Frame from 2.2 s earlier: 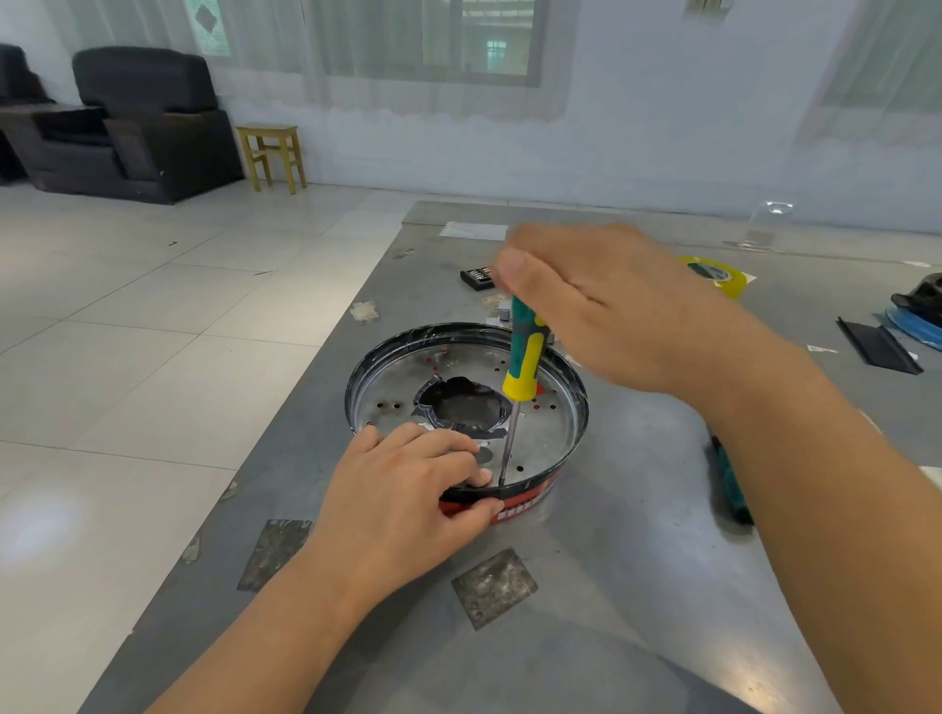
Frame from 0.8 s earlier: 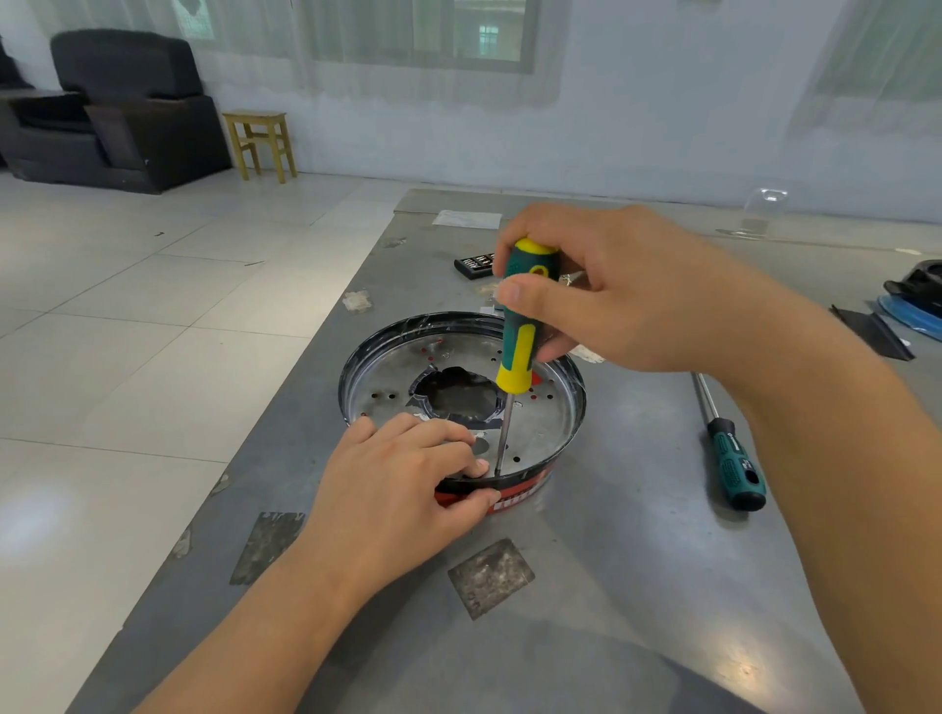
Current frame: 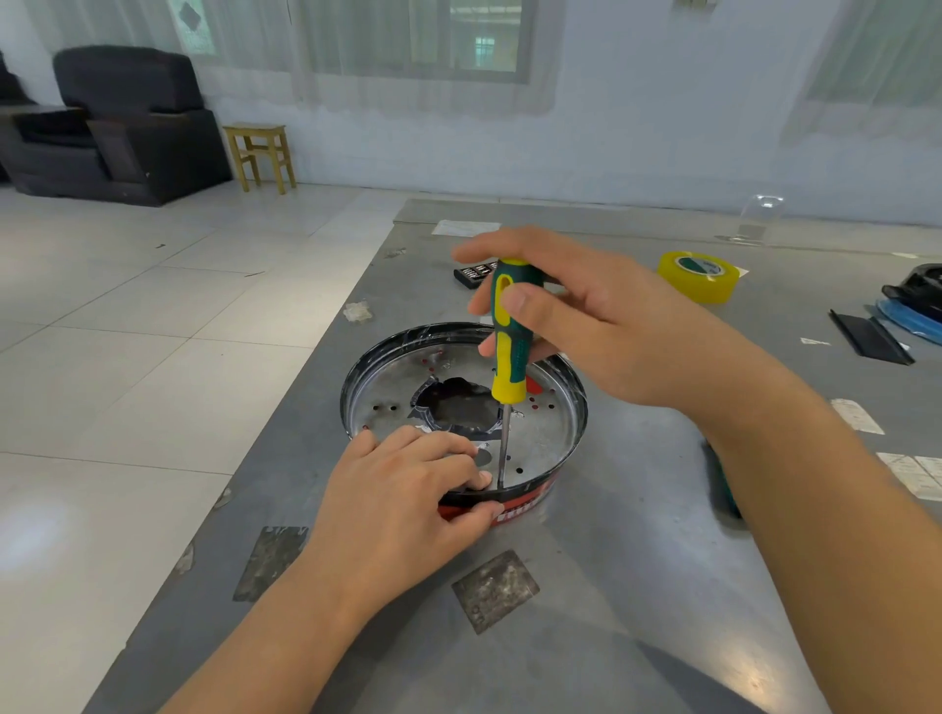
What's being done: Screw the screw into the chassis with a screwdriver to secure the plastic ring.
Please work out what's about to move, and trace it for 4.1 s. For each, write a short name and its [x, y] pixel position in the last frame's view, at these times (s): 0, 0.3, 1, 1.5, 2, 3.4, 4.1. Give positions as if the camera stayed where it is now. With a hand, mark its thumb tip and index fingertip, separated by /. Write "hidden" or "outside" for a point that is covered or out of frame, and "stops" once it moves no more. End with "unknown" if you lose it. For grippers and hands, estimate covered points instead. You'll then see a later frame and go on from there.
round metal chassis with red plastic ring: [464, 414] [465, 414] [465, 414] [466, 415] [467, 414] [428, 407] [466, 329]
yellow and green screwdriver: [509, 375] [514, 378] [530, 374] [585, 303] [634, 399] [621, 429] [621, 429]
left hand: [499, 507]/[482, 493] [501, 501]/[485, 493] [503, 499]/[486, 492] [503, 502]/[484, 495] [499, 505]/[482, 499] [448, 507]/[460, 461] [434, 432]/[361, 323]
right hand: [510, 289]/[464, 257] [499, 290]/[490, 280] [532, 316]/[507, 247] [600, 249]/[595, 185] [628, 417]/[624, 399] [518, 404]/[523, 412] [535, 398]/[534, 374]

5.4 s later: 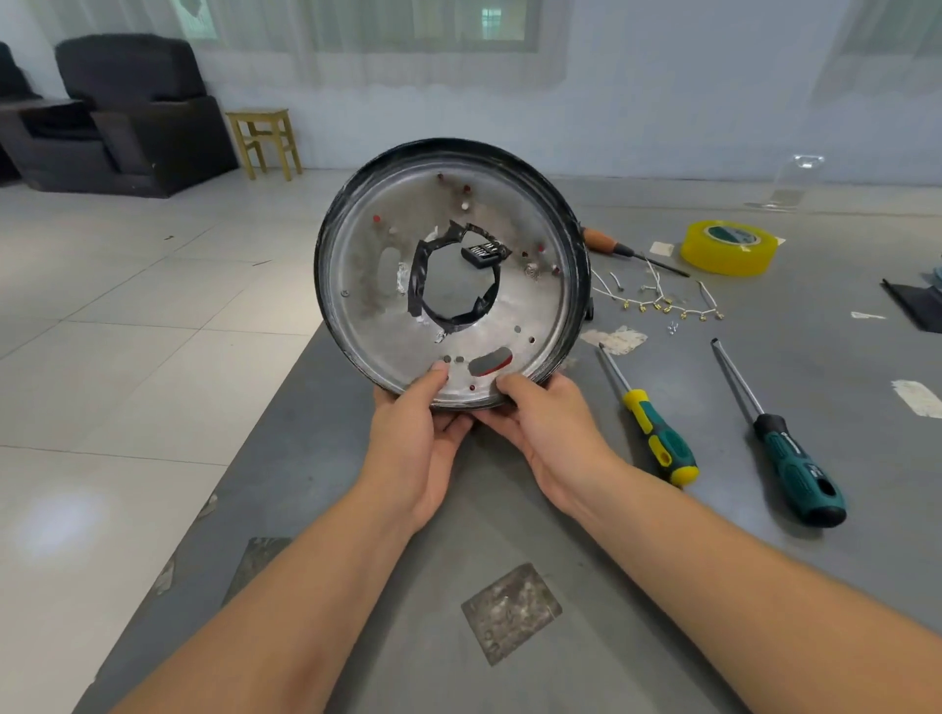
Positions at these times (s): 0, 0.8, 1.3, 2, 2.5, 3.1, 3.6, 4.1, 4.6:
round metal chassis with red plastic ring: [453, 274] [447, 275] [446, 274] [471, 264] [450, 280] [455, 275] [456, 277] [476, 274] [462, 276]
left hand: [445, 372]/[438, 358] [443, 378]/[441, 355] [441, 379]/[441, 358] [309, 330]/[429, 328] [340, 340]/[420, 314] [342, 333]/[425, 315] [342, 335]/[425, 317] [377, 309]/[447, 321] [462, 384]/[455, 358]
right hand: [497, 384]/[484, 358] [494, 380]/[478, 361] [502, 362]/[484, 365] [513, 375]/[486, 351] [488, 388]/[481, 369] [488, 389]/[480, 371] [493, 388]/[485, 364] [509, 380]/[507, 354] [502, 381]/[502, 358]

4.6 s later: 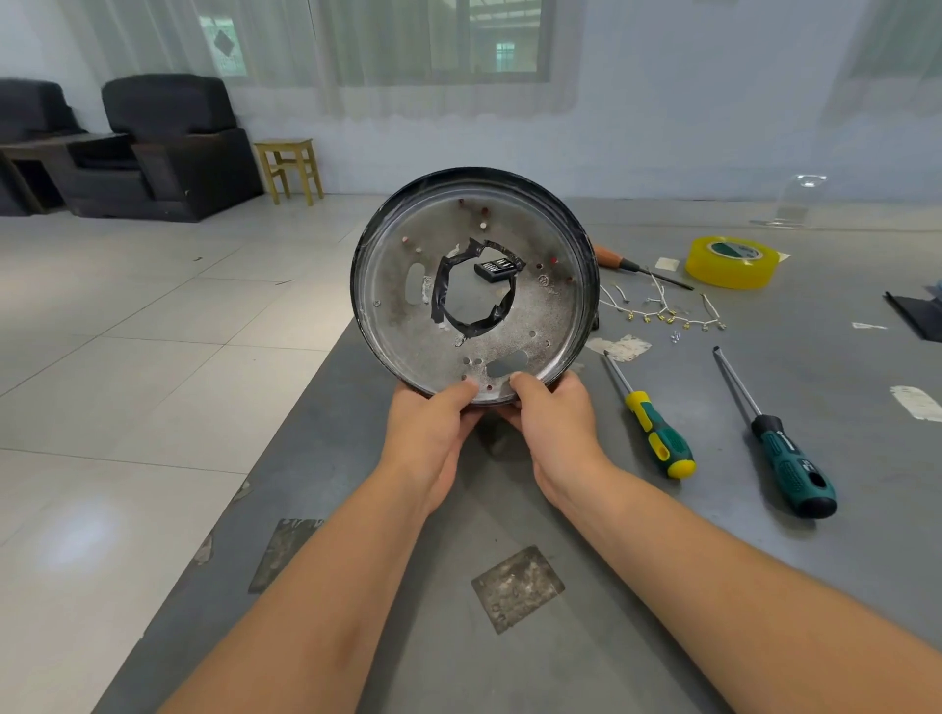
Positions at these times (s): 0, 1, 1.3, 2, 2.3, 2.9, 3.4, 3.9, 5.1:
round metal chassis with red plastic ring: [474, 286] [467, 290] [469, 292] [435, 288] [439, 283] [436, 287] [439, 286] [432, 288] [466, 297]
small silver screw: hidden hidden hidden hidden hidden hidden [625, 312] [475, 351] [470, 399]
left hand: [474, 384]/[468, 361] [467, 378]/[448, 360] [467, 377]/[446, 360] [449, 376]/[433, 357] [451, 373]/[428, 353] [450, 377]/[430, 356] [452, 377]/[425, 359] [441, 376]/[404, 358] [458, 381]/[423, 360]
right hand: [511, 382]/[511, 361] [509, 384]/[511, 366] [512, 384]/[512, 365] [562, 330]/[559, 368] [661, 337]/[669, 336] [680, 341]/[697, 338] [642, 318]/[638, 321] [488, 348]/[482, 349] [482, 398]/[473, 395]

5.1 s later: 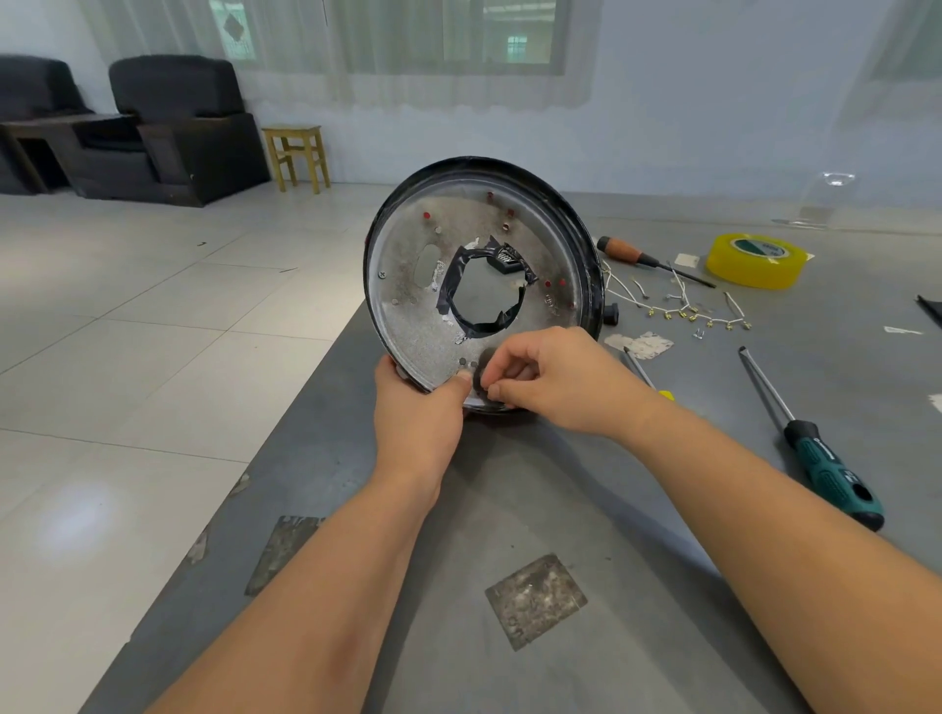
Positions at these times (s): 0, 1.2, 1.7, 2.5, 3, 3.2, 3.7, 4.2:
round metal chassis with red plastic ring: [483, 284] [488, 285] [483, 284] [485, 282] [478, 282] [465, 282] [437, 278] [396, 269]
yellow and green screwdriver: [659, 390] [659, 390] [659, 390] [659, 390] [643, 376] [638, 372] [628, 367] [527, 399]
small silver screw: [484, 393] [480, 396] [479, 394] [478, 394] [474, 390] [465, 389] [451, 383] [417, 375]
left hand: [472, 373]/[434, 350] [476, 376]/[433, 350] [471, 373]/[428, 351] [470, 374]/[428, 345] [461, 368]/[412, 343] [453, 369]/[404, 346] [441, 367]/[398, 349] [402, 361]/[354, 345]
right hand: [497, 392]/[488, 388] [484, 395]/[489, 390] [484, 397]/[485, 390] [486, 394]/[484, 391] [564, 362]/[557, 358] [644, 397]/[652, 376] [608, 369]/[612, 323] [539, 408]/[507, 382]

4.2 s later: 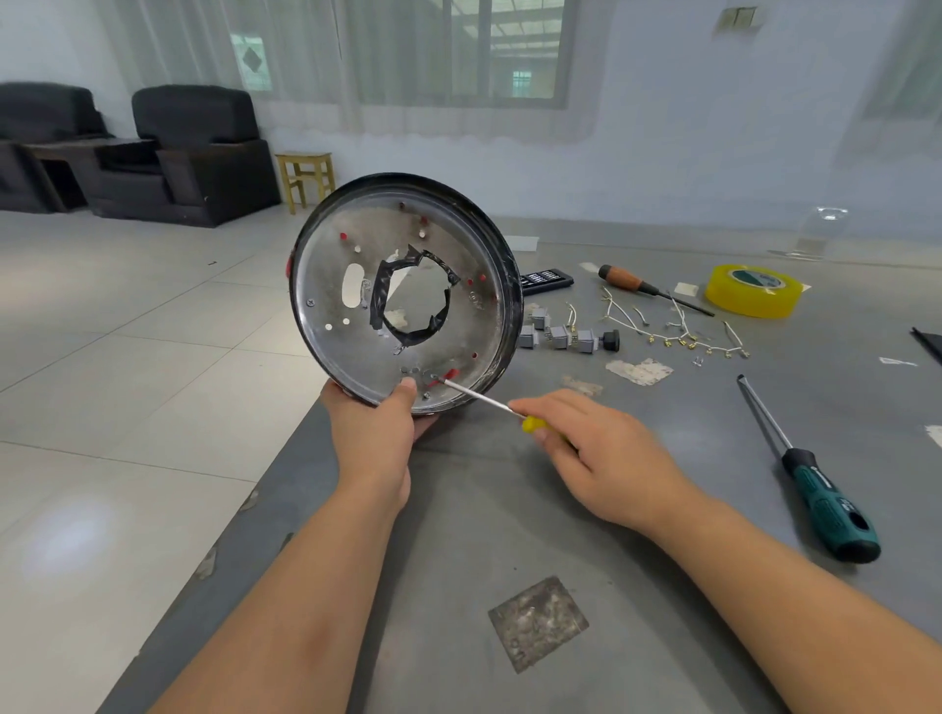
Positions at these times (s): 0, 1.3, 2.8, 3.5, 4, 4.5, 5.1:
round metal chassis with red plastic ring: [406, 294] [432, 298] [442, 301] [448, 302] [453, 302] [456, 301] [426, 297]
yellow and green screwdriver: [533, 423] [521, 441] [546, 471] [536, 448] [542, 449] [558, 461] [530, 428]
small silver screw: [424, 396] [431, 401] [438, 406] [442, 406] [446, 406] [446, 404] [424, 399]
left hand: [410, 382]/[363, 366] [418, 384]/[370, 363] [422, 388]/[377, 360] [424, 388]/[381, 360] [426, 389]/[381, 361] [428, 388]/[382, 356] [410, 383]/[360, 357]
right hand: [543, 431]/[512, 405] [532, 447]/[496, 420] [489, 465]/[528, 470] [513, 454]/[547, 463] [511, 459]/[547, 459] [511, 440]/[524, 457] [515, 422]/[514, 398]

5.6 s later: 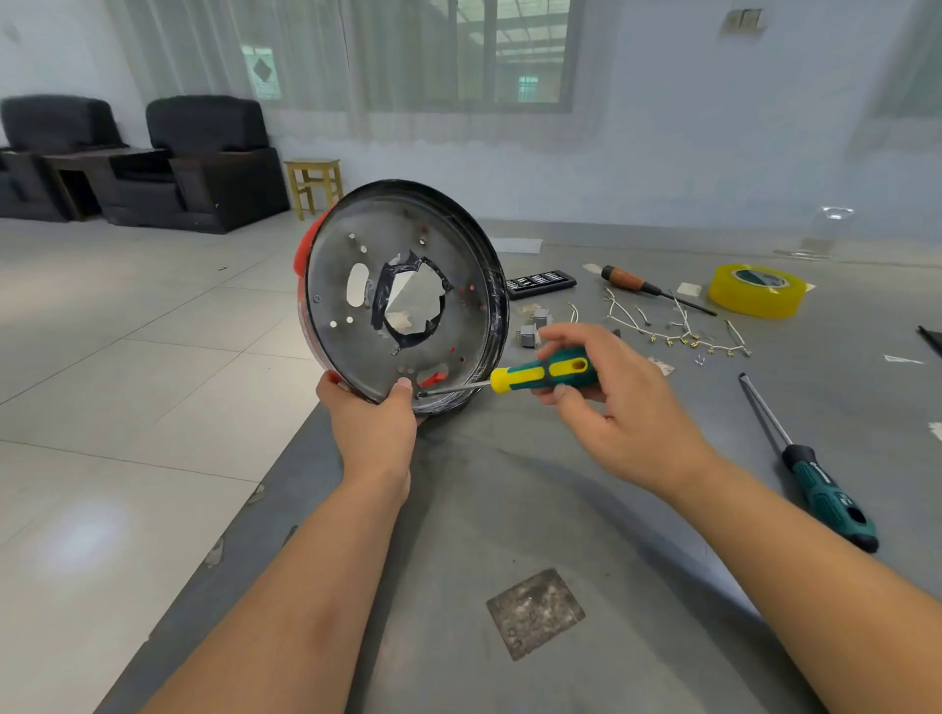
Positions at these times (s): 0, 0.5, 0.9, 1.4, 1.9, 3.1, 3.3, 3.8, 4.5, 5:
round metal chassis with red plastic ring: [403, 297] [420, 301] [422, 301] [419, 300] [428, 304] [420, 301] [418, 301] [366, 293] [456, 306] [478, 320]
yellow and green screwdriver: [523, 377] [525, 367] [524, 379] [521, 376] [520, 377] [518, 377] [533, 370] [601, 379] [576, 398] hidden
left hand: [404, 380]/[355, 366] [413, 383]/[368, 366] [415, 384]/[371, 365] [414, 384]/[370, 367] [417, 384]/[374, 364] [416, 384]/[370, 366] [414, 384]/[370, 367] [398, 380]/[351, 372] [386, 358]/[388, 356] [349, 319]/[404, 331]
right hand: [556, 385]/[541, 339] [554, 349]/[558, 339] [550, 347]/[569, 350] [548, 346]/[564, 348] [537, 340]/[566, 348] [547, 388]/[541, 349] [576, 376]/[566, 343] [636, 369]/[631, 362] [598, 357]/[590, 387] [580, 366]/[568, 375]

